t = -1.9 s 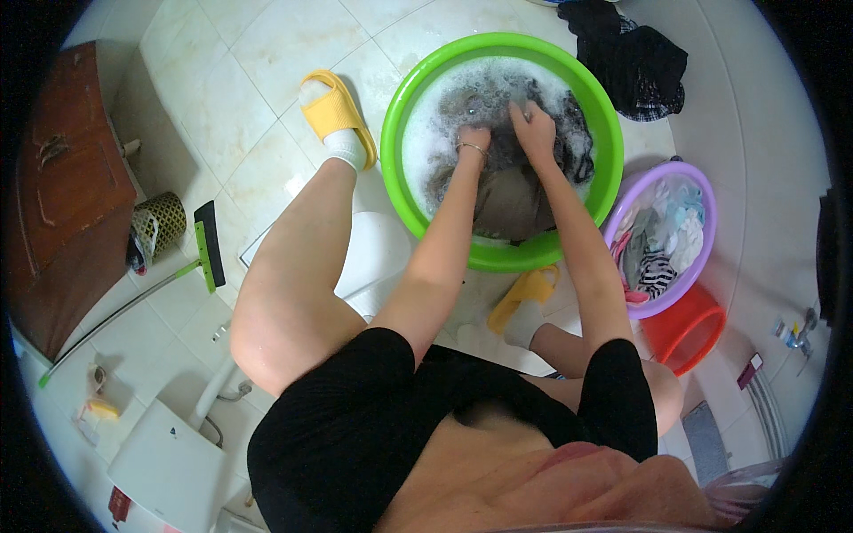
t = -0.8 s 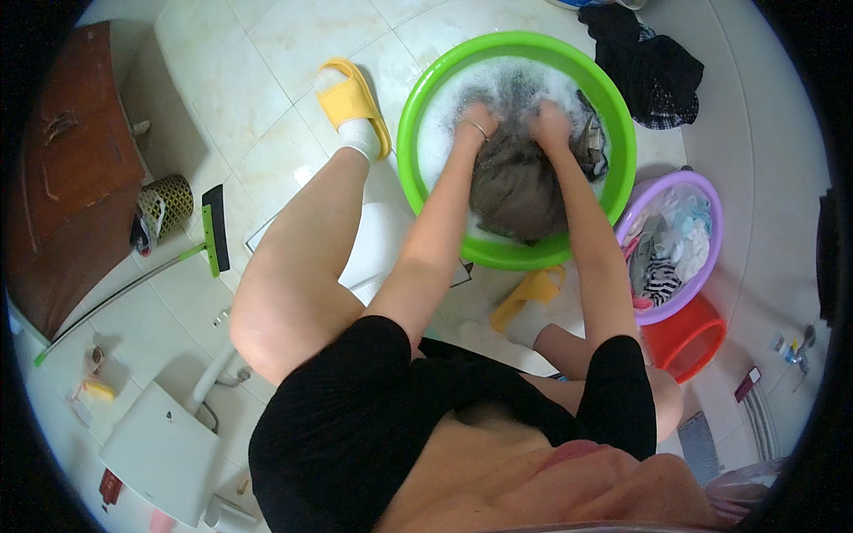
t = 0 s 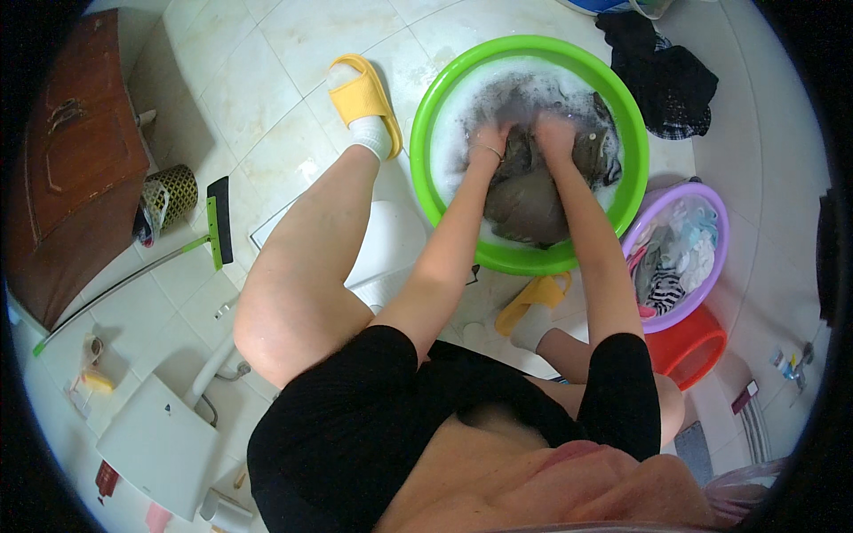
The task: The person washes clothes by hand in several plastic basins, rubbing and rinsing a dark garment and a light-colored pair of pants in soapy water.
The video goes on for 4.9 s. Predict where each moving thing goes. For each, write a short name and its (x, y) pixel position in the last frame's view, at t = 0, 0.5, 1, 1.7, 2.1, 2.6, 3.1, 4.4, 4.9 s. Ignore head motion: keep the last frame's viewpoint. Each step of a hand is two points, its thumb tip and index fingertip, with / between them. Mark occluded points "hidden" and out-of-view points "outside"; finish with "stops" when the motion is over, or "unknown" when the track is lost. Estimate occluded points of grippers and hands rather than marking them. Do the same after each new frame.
olive-gray pants: (530, 180) (526, 178) (525, 183) (540, 175) (524, 171) (537, 162) (525, 179) (526, 173) (516, 172)
left hand: (508, 120)/(489, 125) (531, 100)/(535, 118) (500, 118)/(498, 118) (514, 136)/(498, 121) (489, 111)/(486, 117) (501, 110)/(509, 115) (509, 125)/(484, 121) (510, 136)/(495, 120) (505, 113)/(493, 107)
right hand: (533, 114)/(538, 121) (529, 128)/(536, 137) (512, 122)/(523, 106) (592, 136)/(602, 123) (517, 116)/(531, 113) (497, 151)/(509, 149) (536, 118)/(541, 120) (536, 129)/(540, 125) (537, 139)/(547, 126)

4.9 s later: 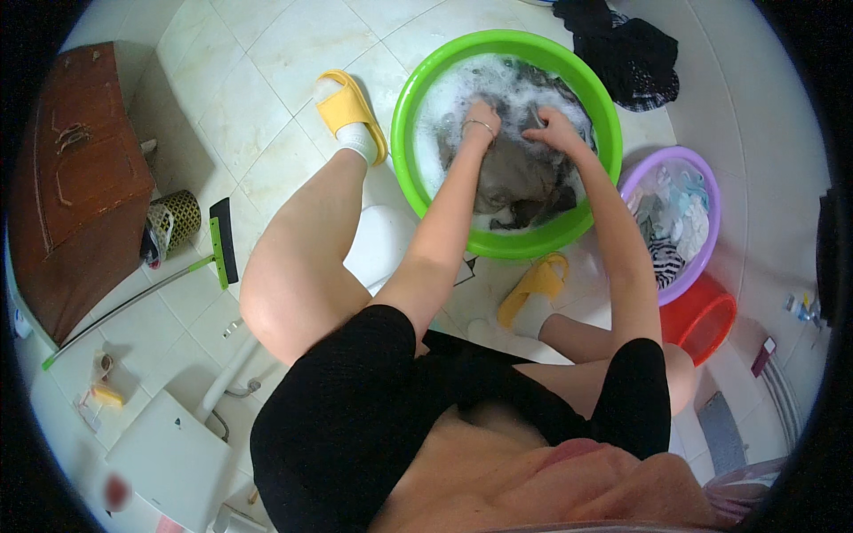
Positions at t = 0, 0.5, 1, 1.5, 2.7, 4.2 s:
olive-gray pants: (510, 167) (516, 150) (499, 150) (499, 145) (570, 171) (598, 157)
left hand: (496, 111)/(485, 107) (507, 165)/(502, 126) (500, 155)/(495, 144) (490, 98)/(476, 102) (594, 166)/(632, 137) (656, 99)/(639, 62)
right hand: (528, 133)/(537, 121) (553, 132)/(567, 129) (515, 133)/(524, 126) (542, 116)/(544, 105) (646, 127)/(639, 137) (709, 169)/(707, 108)

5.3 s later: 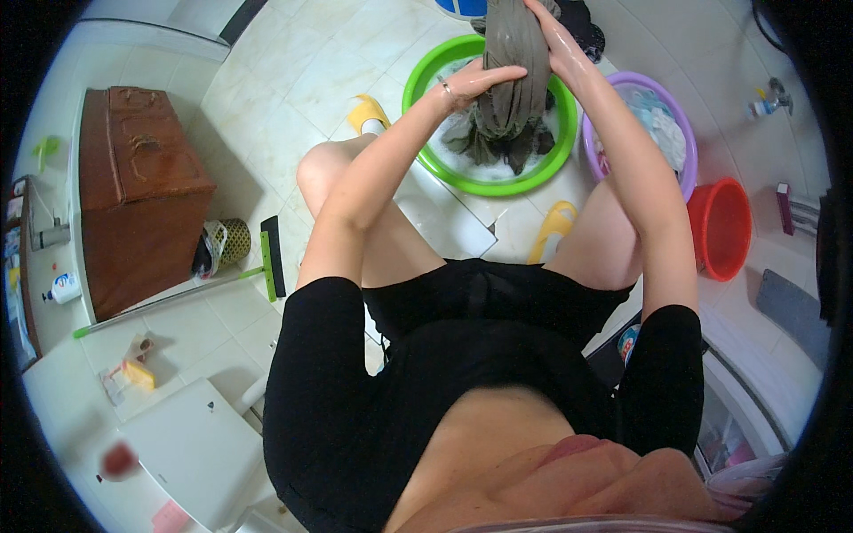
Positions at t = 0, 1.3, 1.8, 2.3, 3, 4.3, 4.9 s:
olive-gray pants: (512, 73) (484, 80) (497, 78) (507, 74) (473, 99) (472, 123) (467, 118)
left hand: (520, 72)/(525, 66) (491, 10)/(516, 17) (508, 47)/(508, 35) (487, 20)/(508, 28) (476, 112)/(491, 114) (484, 157)/(489, 162) (501, 143)/(513, 144)
right hand: outside (528, 38)/(520, 45) (500, 18)/(489, 12) (538, 44)/(520, 54) (483, 127)/(489, 115) (521, 160)/(519, 151) (499, 140)/(506, 144)

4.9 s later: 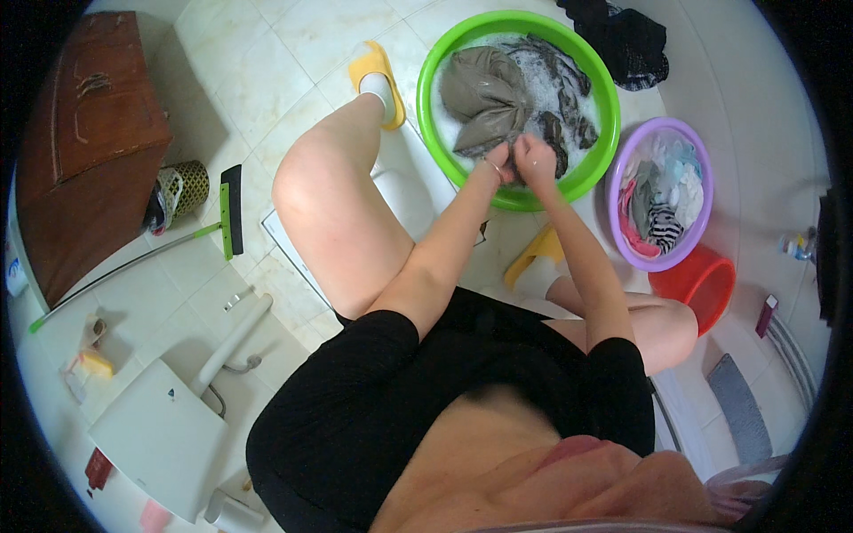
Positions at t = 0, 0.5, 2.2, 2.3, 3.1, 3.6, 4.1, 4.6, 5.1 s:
dark wet garment: (562, 96) (562, 96) (562, 96) (562, 96) (562, 96) (567, 105) (557, 74) (515, 60) (546, 70)
left hand: (516, 138)/(528, 142) (495, 137)/(490, 140) (481, 132)/(483, 133) (479, 130)/(478, 132) (500, 122)/(513, 128) (483, 109)/(483, 111) (471, 117)/(468, 119) (478, 116)/(478, 124) (498, 137)/(501, 142)
right hand: (519, 140)/(524, 145) (524, 153)/(529, 150) (500, 142)/(506, 135) (493, 148)/(499, 138) (525, 135)/(536, 138) (559, 131)/(568, 126) (570, 51)/(583, 45) (532, 93)/(548, 86) (535, 91)/(534, 92)

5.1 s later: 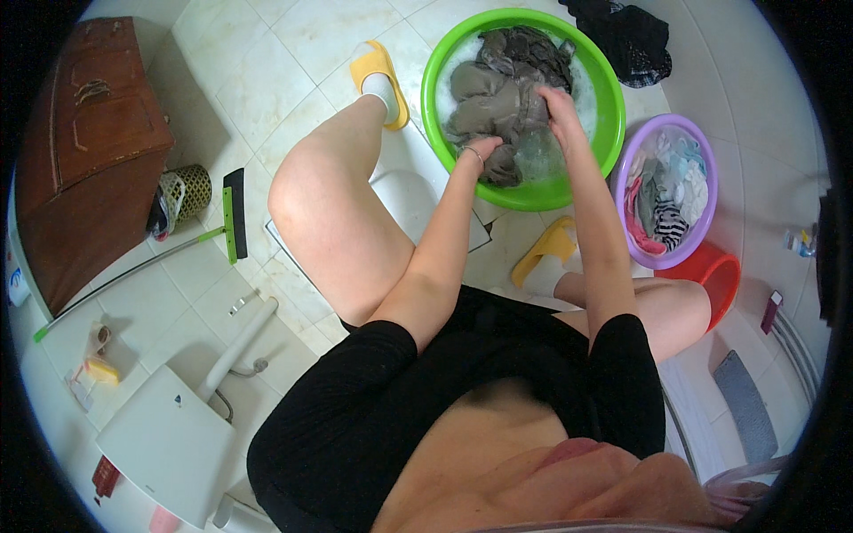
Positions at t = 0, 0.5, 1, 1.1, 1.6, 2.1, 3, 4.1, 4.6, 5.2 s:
olive-gray pants: (498, 107) (479, 94) (485, 100) (486, 96) (494, 103) (480, 97) (480, 93) (480, 94) (490, 103) (487, 100)
left hand: (501, 136)/(504, 141) (515, 140)/(508, 147) (513, 136)/(521, 144) (506, 136)/(500, 143) (511, 142)/(511, 155) (518, 134)/(530, 145) (507, 121)/(524, 134) (513, 133)/(524, 138) (506, 142)/(500, 155) (521, 132)/(532, 140)
right hand: (536, 89)/(535, 90) (492, 31)/(495, 22) (536, 146)/(525, 150) (532, 151)/(527, 153) (543, 154)/(546, 153) (526, 132)/(533, 138) (499, 152)/(508, 149) (511, 140)/(516, 142) (536, 163)/(545, 160) (533, 139)/(544, 143)

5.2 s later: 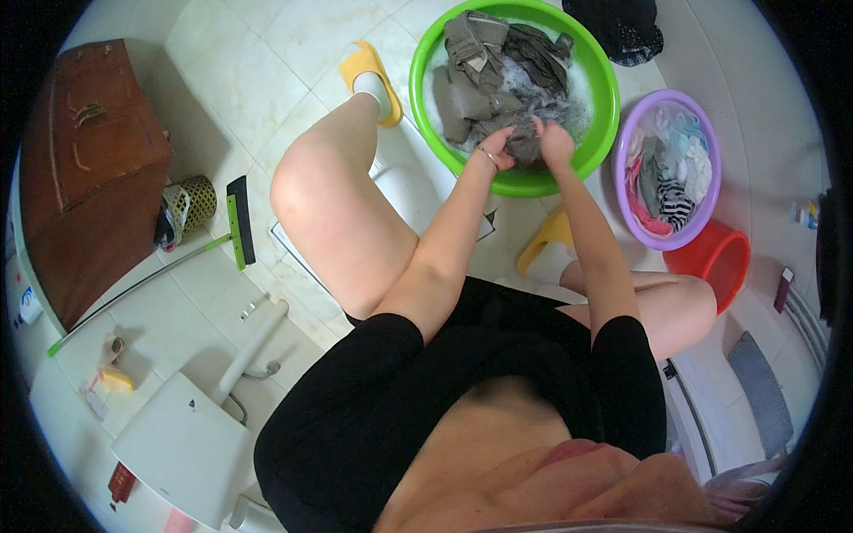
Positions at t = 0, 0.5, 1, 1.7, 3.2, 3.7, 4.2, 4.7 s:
olive-gray pants: (480, 91) (469, 82) (482, 91) (475, 93) (484, 94) (459, 97) (500, 91) (474, 87)
left hand: (516, 120)/(528, 127) (489, 122)/(497, 132) (514, 119)/(529, 122) (496, 120)/(511, 131) (509, 128)/(519, 133) (477, 127)/(489, 132) (511, 121)/(520, 124) (497, 128)/(507, 133)
right hand: (529, 126)/(541, 130) (519, 124)/(522, 129) (529, 112)/(535, 119) (506, 135)/(503, 134) (538, 131)/(551, 124) (497, 127)/(492, 134) (565, 123)/(572, 127) (519, 123)/(515, 126)

